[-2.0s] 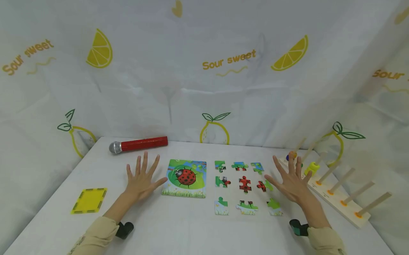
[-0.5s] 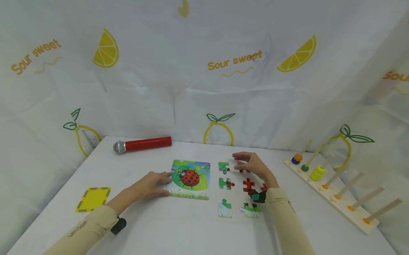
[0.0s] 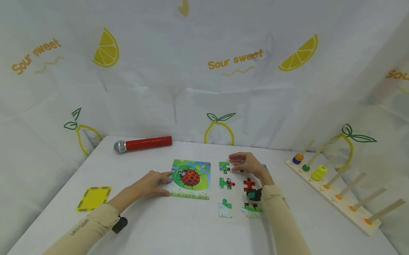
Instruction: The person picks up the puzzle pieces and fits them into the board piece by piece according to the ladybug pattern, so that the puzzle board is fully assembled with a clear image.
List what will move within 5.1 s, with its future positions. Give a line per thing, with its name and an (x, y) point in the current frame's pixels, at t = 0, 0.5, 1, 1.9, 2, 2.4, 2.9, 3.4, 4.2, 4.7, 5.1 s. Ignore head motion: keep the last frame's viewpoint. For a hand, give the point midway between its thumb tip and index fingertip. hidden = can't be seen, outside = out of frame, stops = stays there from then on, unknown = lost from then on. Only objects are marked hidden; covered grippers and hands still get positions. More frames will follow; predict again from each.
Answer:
green corner puzzle piece with ladybug antennae: (224, 166) (223, 167) (223, 168) (225, 166) (225, 166) (225, 164) (216, 163) (203, 165) (186, 166) (183, 166) (180, 165)
right hand: (236, 164) (232, 165) (232, 165) (233, 165) (234, 164) (235, 162) (226, 162) (213, 164) (195, 165) (190, 167) (188, 165)

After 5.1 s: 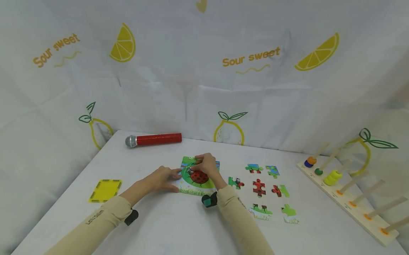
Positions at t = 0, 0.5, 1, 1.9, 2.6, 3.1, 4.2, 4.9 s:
right hand: (197, 163) (199, 165) (200, 164) (199, 164) (200, 164) (215, 160) (267, 160) (266, 162)

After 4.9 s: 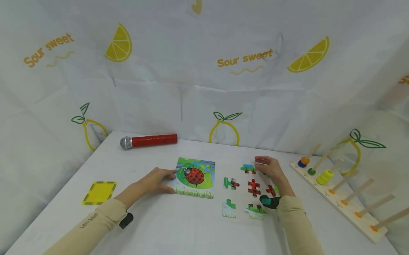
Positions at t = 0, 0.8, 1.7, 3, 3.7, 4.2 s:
blue, green and red edge puzzle piece: (249, 169) (247, 168) (247, 169) (248, 166) (245, 164) (238, 164)
right hand: (261, 162) (258, 169) (256, 170) (258, 167) (255, 164) (249, 164)

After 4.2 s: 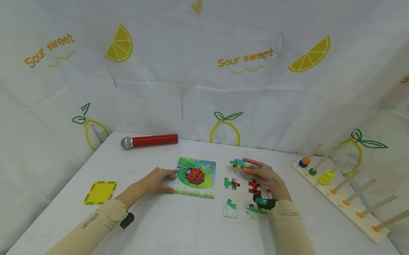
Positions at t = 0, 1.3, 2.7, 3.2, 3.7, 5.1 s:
blue, green and red edge puzzle piece: (238, 164) (216, 163) (198, 164) stops
right hand: (250, 164) (226, 163) (205, 165) (204, 167) (205, 167) (207, 164)

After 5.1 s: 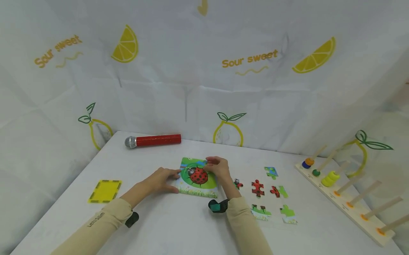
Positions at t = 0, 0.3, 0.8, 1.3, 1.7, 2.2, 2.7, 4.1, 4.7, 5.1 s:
blue and green corner puzzle piece: (271, 171) (271, 171) (271, 171) (271, 171) (271, 171) (270, 171) (274, 173) (255, 169) (237, 167) (225, 166)
right hand: (210, 164) (228, 159) (266, 160) (285, 164) (281, 170) (278, 172) (283, 173) (263, 170) (247, 167) (234, 166)

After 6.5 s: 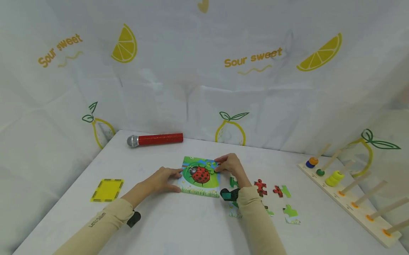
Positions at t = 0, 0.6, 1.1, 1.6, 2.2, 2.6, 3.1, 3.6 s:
right hand: (221, 166) (220, 167) (221, 167) (222, 166) (237, 164) (247, 171) (246, 183) (245, 186)

